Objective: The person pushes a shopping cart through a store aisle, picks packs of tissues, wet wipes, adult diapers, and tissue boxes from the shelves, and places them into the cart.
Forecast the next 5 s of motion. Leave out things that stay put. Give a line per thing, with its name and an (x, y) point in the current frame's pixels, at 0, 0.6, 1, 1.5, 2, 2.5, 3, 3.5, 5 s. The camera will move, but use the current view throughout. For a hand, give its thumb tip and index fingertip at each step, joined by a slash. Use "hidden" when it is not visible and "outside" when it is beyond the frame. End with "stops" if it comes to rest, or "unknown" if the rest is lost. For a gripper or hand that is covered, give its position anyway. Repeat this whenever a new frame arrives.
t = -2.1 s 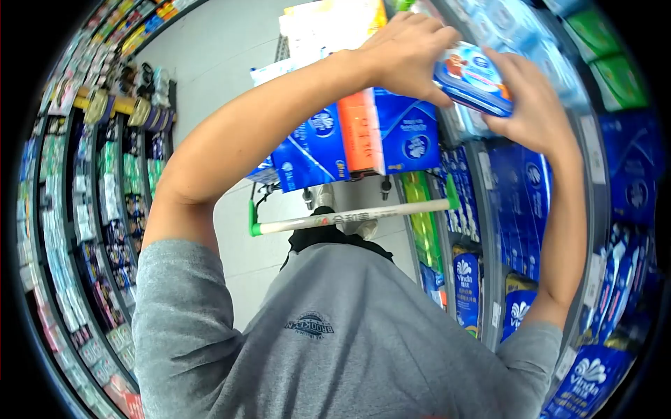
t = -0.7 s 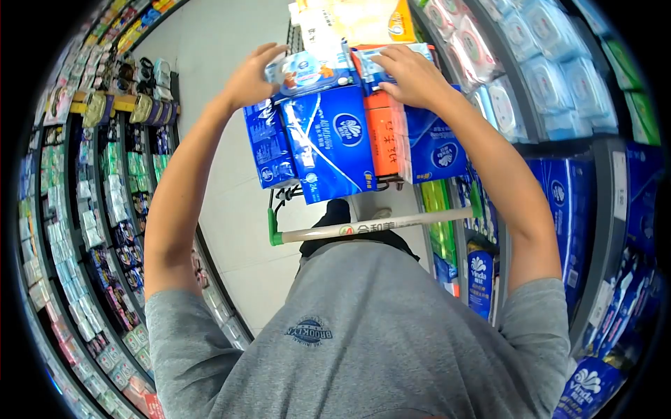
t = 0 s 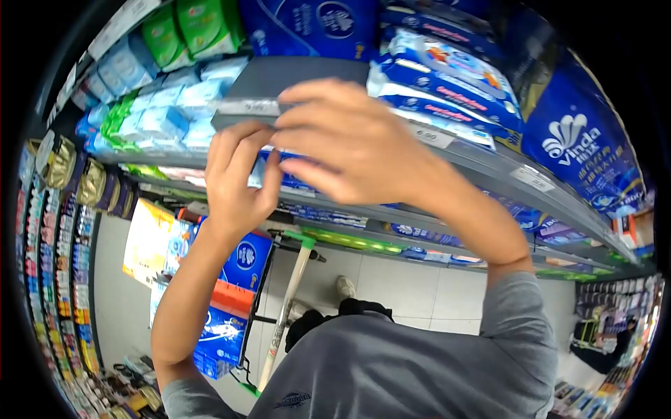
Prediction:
blue cartoon wet wipes pack: (440, 29) (454, 29) (454, 25) (474, 33) (198, 217) (163, 252) (176, 242) hidden hidden
left hand: (271, 153)/(273, 132) (431, 37)/(424, 20) (432, 39)/(419, 18) (475, 59)/outside (196, 246)/(170, 210) (173, 271)/(152, 244) (181, 268)/(164, 248) (177, 206)/(173, 190) (373, 129)/(364, 42)
right hand: (297, 164)/(287, 144) (480, 44)/(462, 17) (480, 44)/(462, 16) (528, 46)/outside (230, 210)/(181, 191) (177, 244)/(147, 240) (189, 226)/(166, 224) (233, 228)/(226, 220) (451, 116)/(447, 64)

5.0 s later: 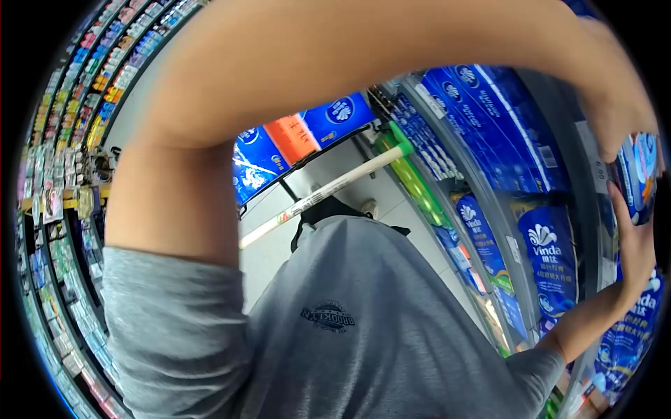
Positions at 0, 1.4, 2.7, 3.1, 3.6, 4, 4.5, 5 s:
blue cartoon wet wipes pack: (637, 176) (279, 120) (288, 141) (280, 140) hidden hidden hidden hidden
blue cartoon wet wipes pack: hidden hidden hidden hidden hidden (634, 119) (637, 135) (646, 148)
right hand: (626, 183)/(650, 157) (273, 144)/(285, 126) (311, 182)/(316, 153) (316, 172)/(316, 149) unknown

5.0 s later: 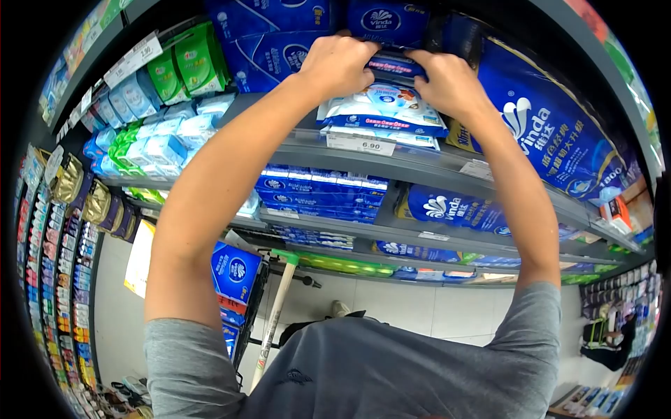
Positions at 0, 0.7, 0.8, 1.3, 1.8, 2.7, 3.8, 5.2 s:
shopping cart with green-tipped handle: (236, 304) (236, 304) (236, 304) (236, 304) (236, 304) (236, 304) (218, 308) (220, 313)
blue cartoon wet wipes pack: (392, 66) (254, 162) (223, 214) (208, 297) (208, 301) (208, 302) (202, 296) (202, 296)
left hand: (360, 73)/(372, 52) (223, 176)/(215, 154) (205, 230)/(194, 201) (198, 299)/(198, 280) (193, 298)/(199, 284) (196, 299)/(197, 291) (234, 403)/(224, 409) (245, 403)/(245, 400)
right hand: (424, 78)/(410, 56) (280, 156)/(268, 134) (257, 208)/(235, 183) (224, 304)/(218, 286) (224, 312)/(218, 293) (229, 314)/(218, 300) (272, 258)/(277, 252) (233, 299)/(223, 271)

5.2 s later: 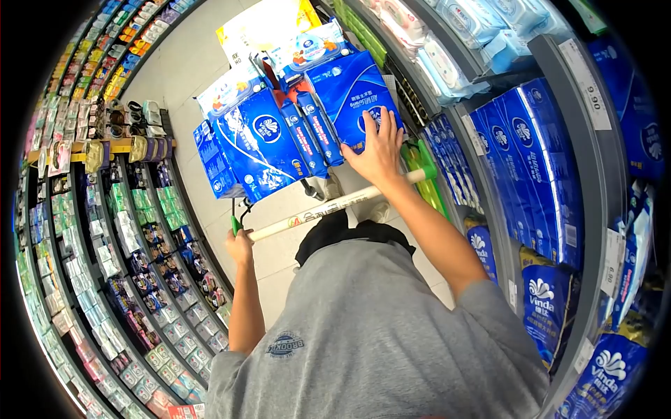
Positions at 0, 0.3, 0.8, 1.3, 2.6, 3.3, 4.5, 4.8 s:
shopping cart with green-tipped handle: (304, 128) (309, 126) (310, 127) (310, 125) (286, 97) (260, 106) (249, 94) (252, 94)
left hand: (241, 231)/(243, 227) (243, 231)/(245, 227) (241, 228)/(244, 224) (242, 227)/(243, 225) (240, 213)/(243, 216) (226, 218)/(228, 219) (200, 189)/(204, 191) (196, 182)/(199, 184)
right hand: (346, 147)/(369, 113) (357, 144)/(380, 110) (361, 146)/(381, 112) (419, 153)/(430, 150) (394, 117)/(401, 112) (354, 100)/(364, 98) (321, 85)/(338, 84) (322, 86)/(339, 85)

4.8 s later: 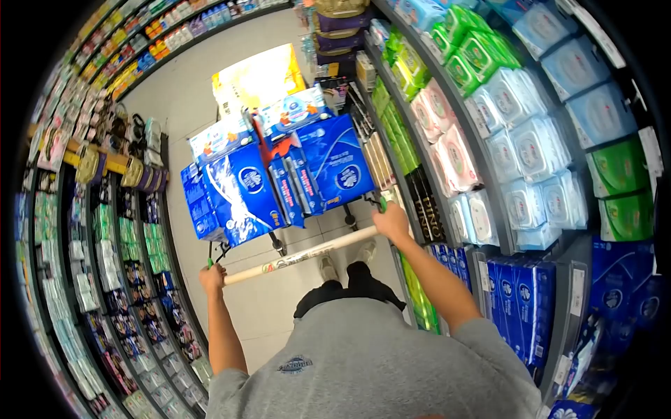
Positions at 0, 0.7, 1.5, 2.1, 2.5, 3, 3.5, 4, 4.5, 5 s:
shopping cart with green-tipped handle: (283, 178) (275, 166) (290, 172) stops
pale blue lidded wipes pack: (540, 149) (540, 149) (537, 159) (547, 194) (411, 196) (249, 137) (229, 115) stops
left hand: (216, 265)/(219, 268) (253, 199)/(230, 182) (521, 137)/(550, 138) (539, 164)/(557, 171) (393, 205)/(395, 175) (240, 132)/(227, 128) (216, 114)/(209, 109) (217, 109)/(205, 95) (399, 101)/(406, 88) (500, 92)/(492, 71)
right hand: (374, 213)/(386, 211) (377, 207)/(386, 204) (526, 175)/(545, 182) (525, 203)/(556, 209) (408, 217)/(423, 193) (258, 133)/(267, 131) (237, 112)/(253, 111) (290, 131)/(292, 122) (483, 169)/(481, 166) (512, 125)/(530, 123)

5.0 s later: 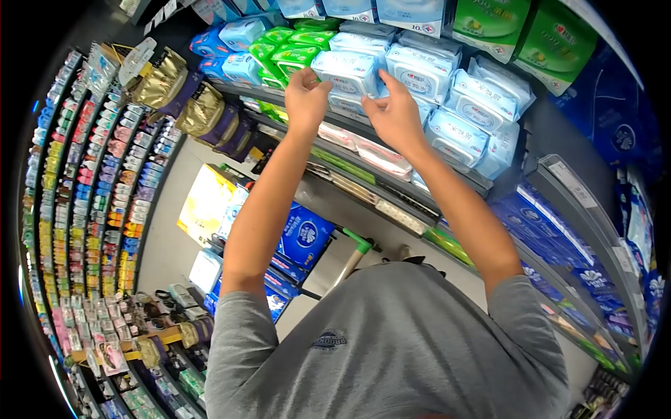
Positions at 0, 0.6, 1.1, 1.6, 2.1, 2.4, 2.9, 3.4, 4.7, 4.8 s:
pale blue lidded wipes pack: (345, 73) (331, 87) (226, 192) (233, 235) (232, 236) (227, 236) (230, 233) (238, 242) stops
left hand: (329, 82)/(312, 70) (297, 106)/(286, 76) (209, 220)/(200, 201) (228, 257)/(216, 249) (231, 261)/(225, 258) (234, 259)/(227, 257) (241, 253)/(238, 247) (239, 270)/(238, 265) (270, 352)/(264, 353) (270, 352)/(266, 354)
right hand: (360, 100)/(380, 74) (338, 98)/(355, 87) (230, 200)/(238, 184) (233, 236)/(240, 221) (227, 232)/(227, 216) (222, 234)/(214, 221) (227, 225)/(215, 219) (233, 236)/(218, 233) (345, 232)/(350, 235) (346, 233)/(351, 234)

